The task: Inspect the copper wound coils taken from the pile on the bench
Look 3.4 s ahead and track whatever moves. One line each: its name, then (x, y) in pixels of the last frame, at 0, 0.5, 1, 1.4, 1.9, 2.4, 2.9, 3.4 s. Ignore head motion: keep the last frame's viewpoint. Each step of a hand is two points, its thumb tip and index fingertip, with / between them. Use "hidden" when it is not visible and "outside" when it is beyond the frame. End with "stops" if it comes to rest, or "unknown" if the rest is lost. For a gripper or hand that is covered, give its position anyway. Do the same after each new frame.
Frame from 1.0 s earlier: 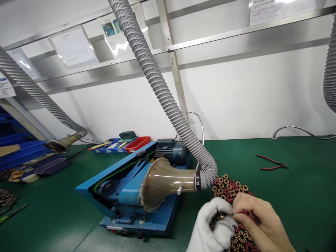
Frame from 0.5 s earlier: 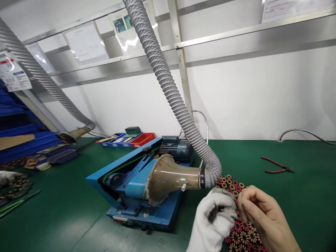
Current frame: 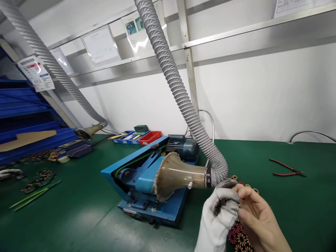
left hand: (234, 201)/(239, 201) (233, 199)/(234, 192) (211, 194)/(213, 194) (241, 217)/(240, 207) (238, 215)/(236, 202) (220, 198)/(219, 187) (206, 192)/(206, 190) (235, 209)/(232, 194)
right hand: (240, 207)/(239, 200) (240, 202)/(237, 197) (238, 199)/(233, 198) (242, 200)/(237, 192) (242, 199)/(237, 190) (239, 205)/(235, 196) (239, 197)/(234, 189) (244, 196)/(236, 191)

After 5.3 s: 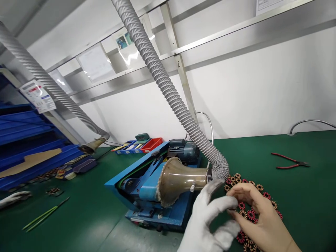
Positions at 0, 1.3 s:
left hand: (228, 222)/(230, 200) (196, 192)/(191, 191)
right hand: (228, 209)/(229, 194) (237, 203)/(236, 195)

